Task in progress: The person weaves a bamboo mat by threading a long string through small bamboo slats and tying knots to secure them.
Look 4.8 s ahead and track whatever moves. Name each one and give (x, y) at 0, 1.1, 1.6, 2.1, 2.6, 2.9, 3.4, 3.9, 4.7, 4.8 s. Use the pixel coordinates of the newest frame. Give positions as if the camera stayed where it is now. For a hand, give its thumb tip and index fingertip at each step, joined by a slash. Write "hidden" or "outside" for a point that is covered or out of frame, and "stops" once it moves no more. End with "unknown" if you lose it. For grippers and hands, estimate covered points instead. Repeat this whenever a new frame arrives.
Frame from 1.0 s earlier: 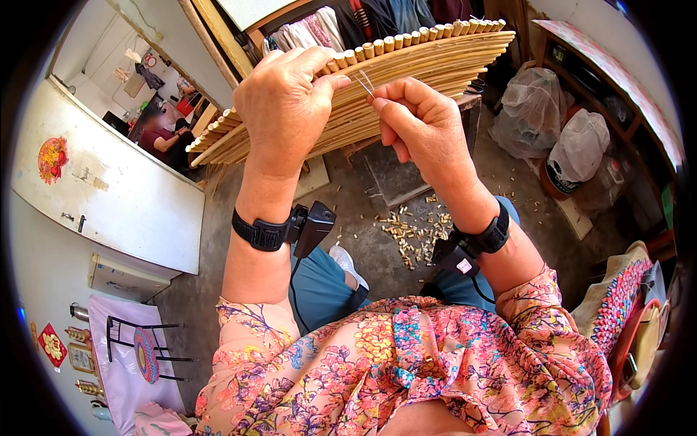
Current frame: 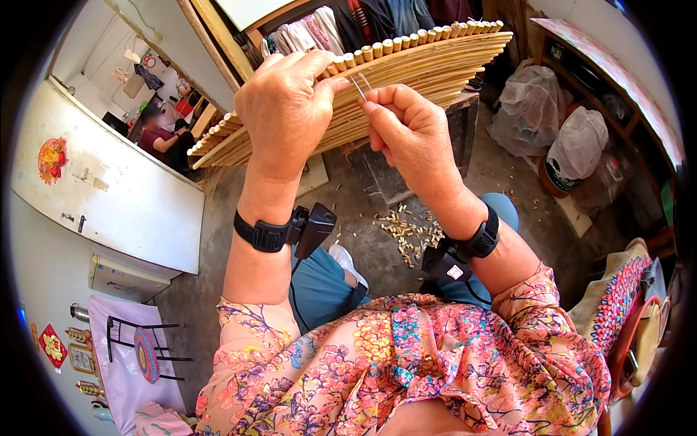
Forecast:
bamboo slat mat: (351, 98) (348, 98) (349, 98) (354, 106) (373, 116) (372, 139) (367, 152) (368, 158) stops
thin U-shaped metal wire: (362, 85) (358, 87) (360, 88) (367, 92) (378, 125) (388, 166) (387, 201) hidden hidden hidden
left hand: (337, 78)/(333, 59) (337, 75)/(332, 55) (336, 75)/(330, 56) (339, 88)/(332, 71) (349, 126)/(348, 109) (359, 163)/(357, 147) (355, 192)/(364, 178) (373, 197)/(372, 183) (366, 192)/(369, 185) (366, 192)/(370, 184)
right hand: (369, 107)/(363, 111) (372, 108)/(355, 90) (371, 102)/(352, 80) (382, 109)/(364, 97) (393, 142)/(379, 138) (401, 180)/(387, 179) (402, 199)/(393, 204) stops

